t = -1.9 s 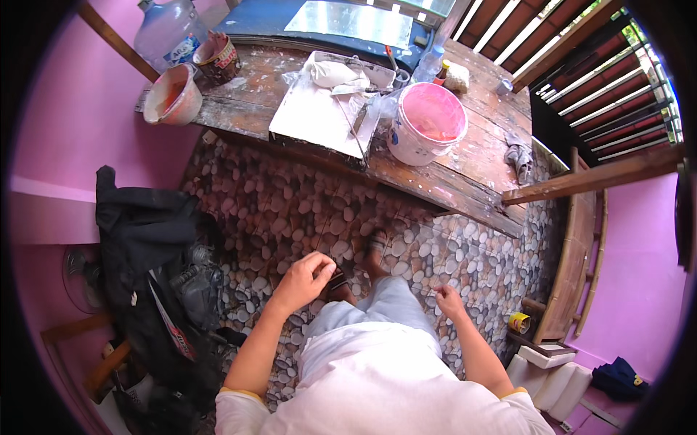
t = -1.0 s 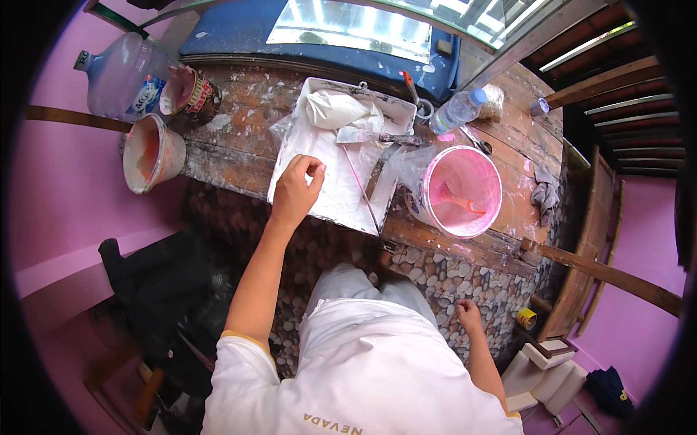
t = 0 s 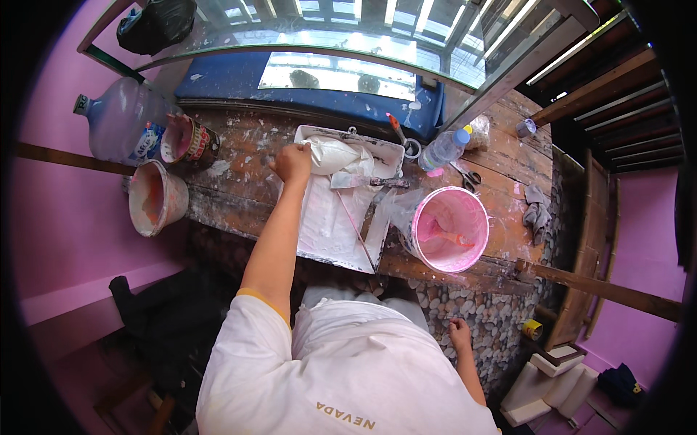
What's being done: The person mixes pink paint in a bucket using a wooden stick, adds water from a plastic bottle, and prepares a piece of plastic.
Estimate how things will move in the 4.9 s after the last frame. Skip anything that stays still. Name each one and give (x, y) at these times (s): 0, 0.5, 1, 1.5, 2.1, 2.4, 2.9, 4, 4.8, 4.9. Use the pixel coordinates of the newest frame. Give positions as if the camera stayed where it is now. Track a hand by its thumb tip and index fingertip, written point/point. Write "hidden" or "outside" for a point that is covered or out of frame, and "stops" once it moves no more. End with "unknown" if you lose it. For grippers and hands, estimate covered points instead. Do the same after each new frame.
clear plastic bag of white paint: (329, 153) (329, 153) (325, 153) (327, 152) (324, 149) (318, 140) (301, 138) (367, 202) (479, 262) (499, 277)
pink-stained paintbrush with orange handle: (444, 235) (444, 235) (444, 235) (439, 229) (463, 237) (474, 245) (383, 264) (342, 248) stops
left hand: (309, 145)/(304, 151) (313, 151)/(310, 151) (309, 146)/(305, 147) (309, 136)/(303, 138) (309, 130)/(303, 129) (302, 120)/(296, 120) (289, 114)/(281, 111) (362, 195)/(355, 188) (461, 229)/(474, 208) (479, 236)/(502, 219)
right hand: (451, 324)/(451, 320) (450, 322)/(449, 320) (466, 304)/(468, 304) (449, 234)/(449, 230) (485, 253)/(484, 258) (500, 268)/(490, 271) (415, 294)/(413, 278) (395, 199)/(401, 170) (523, 292)/(540, 297) (549, 330)/(572, 320)

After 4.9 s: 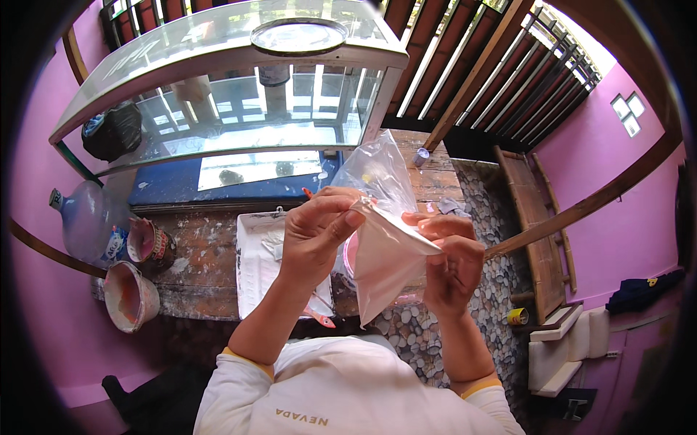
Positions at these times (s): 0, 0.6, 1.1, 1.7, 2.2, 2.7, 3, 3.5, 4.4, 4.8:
clear plastic bag of white paint: (387, 245) (439, 238) (430, 254) (403, 273) (403, 273) (404, 270) (404, 268) stops
left hand: (351, 220)/(359, 206) (389, 237)/(429, 207) (401, 257)/(436, 238) (406, 270)/(417, 266) (411, 272)/(425, 271) (417, 270)/(426, 268) (419, 271)/(425, 270) (428, 275)/(430, 269) (428, 274)/(427, 268) (427, 273)/(424, 266)
right hand: (430, 252)/(442, 238) (476, 234)/(489, 220) (450, 244)/(453, 235) (403, 255)/(404, 252) (403, 258)/(405, 253) (407, 256)/(411, 252) (405, 258)/(414, 251) (397, 270)/(411, 245) (406, 265)/(409, 252) (408, 264)/(409, 253)

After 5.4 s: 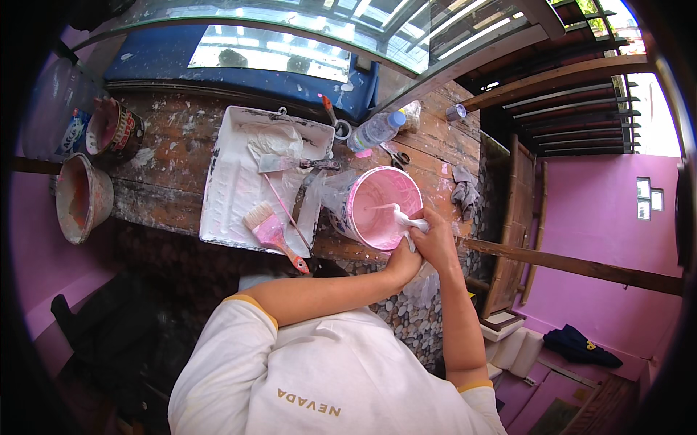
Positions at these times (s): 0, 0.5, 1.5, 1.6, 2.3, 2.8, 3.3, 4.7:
clear plastic bag of white paint: (408, 228) (412, 232) (415, 235) (415, 235) (418, 234) (421, 235) (415, 231) (413, 235)
left hand: (421, 243)/(422, 235) (425, 246)/(424, 236) (428, 250)/(409, 222) (429, 250)/(409, 221) (432, 250)/(415, 223) (434, 254)/(418, 219) (425, 254)/(405, 218) (421, 253)/(408, 217)

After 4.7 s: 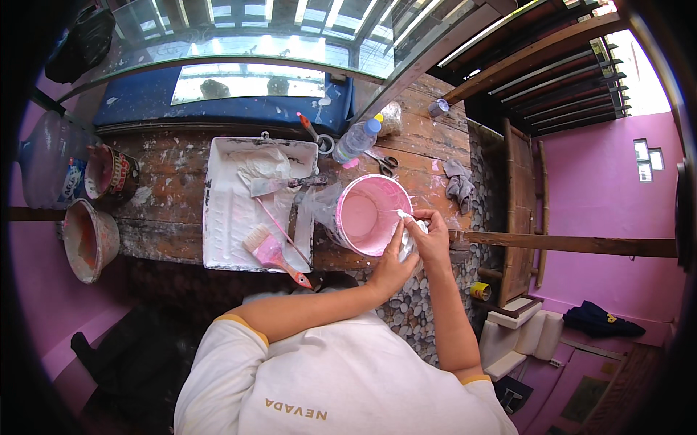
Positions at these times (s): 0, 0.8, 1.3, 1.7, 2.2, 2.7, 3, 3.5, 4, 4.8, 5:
clear plastic bag of white paint: (407, 237) (406, 239) (406, 239) (407, 240) (407, 244) (405, 246) (406, 246) (411, 243) (422, 234) (441, 193) (417, 179)
left hand: (417, 254)/(400, 220) (408, 250)/(397, 223) (408, 249)/(400, 220) (409, 252)/(398, 223) (413, 251)/(401, 225) (414, 254)/(402, 229) (415, 255)/(400, 227) (420, 254)/(407, 222) (425, 261)/(426, 212) (418, 224)/(403, 175) (404, 205)/(396, 167)
right hand: (406, 219)/(413, 214) (407, 224)/(407, 220) (405, 221)/(406, 220) (406, 220)/(413, 216) (409, 223)/(422, 228) (405, 227)/(420, 233) (406, 227)/(421, 233) (413, 222)/(425, 230) (433, 217)/(447, 227) (499, 191)/(519, 211) (471, 180)/(498, 200)

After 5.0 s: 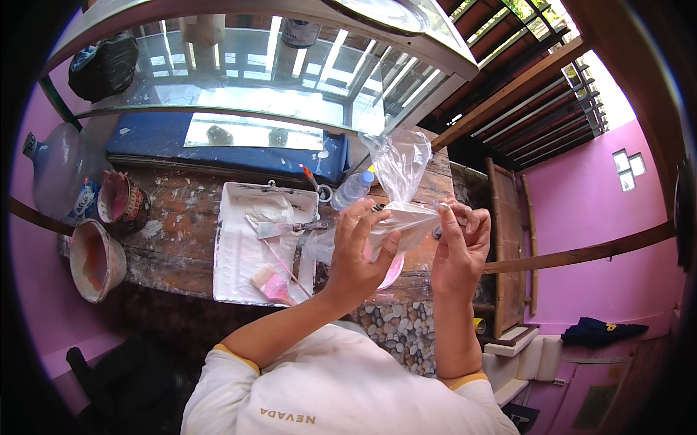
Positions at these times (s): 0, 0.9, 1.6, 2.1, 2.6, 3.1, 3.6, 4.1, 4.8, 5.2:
clear plastic bag of white paint: (405, 217) (350, 215) (344, 218) (303, 206) (262, 210) (231, 204) (227, 196) (230, 191) stops
left hand: (396, 239)/(389, 210) (363, 213)/(378, 208) (363, 215)/(377, 215) (333, 220)/(342, 217) (289, 206)/(292, 205) (253, 193)/(252, 192) (248, 186)/(247, 185) (249, 180)/(247, 180) (255, 182)/(252, 181) (249, 185)/(245, 185)
right hand: (447, 215)/(470, 228) (386, 211)/(414, 219) (373, 207)/(401, 217) (341, 212)/(364, 220) (337, 207)/(354, 211) (355, 216)/(364, 221) (361, 223)/(367, 227) (365, 229)/(370, 233) (366, 240)/(373, 244) (366, 245)/(373, 247)

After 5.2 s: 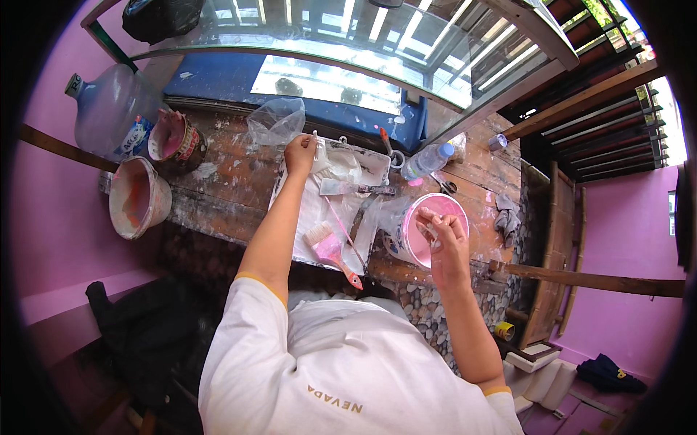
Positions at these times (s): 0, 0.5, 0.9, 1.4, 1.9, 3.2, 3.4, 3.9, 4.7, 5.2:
left hand: (315, 139)/(311, 140) (323, 207)/(322, 195) (336, 276)/(349, 258) (327, 269)/(323, 262) (188, 247)/(194, 250) (131, 211)/(146, 204) (148, 203)/(159, 198) (152, 196)/(159, 191) (146, 196)/(160, 192) (153, 198)/(161, 193)
right hand: (436, 220)/(442, 224) (420, 228)/(416, 224) (442, 216)/(399, 208) (436, 225)/(392, 216) (342, 238)/(328, 237) (189, 194)/(192, 192) (162, 192)/(159, 197) (160, 196)/(169, 193) (145, 211)/(149, 209) (149, 191)/(152, 194)

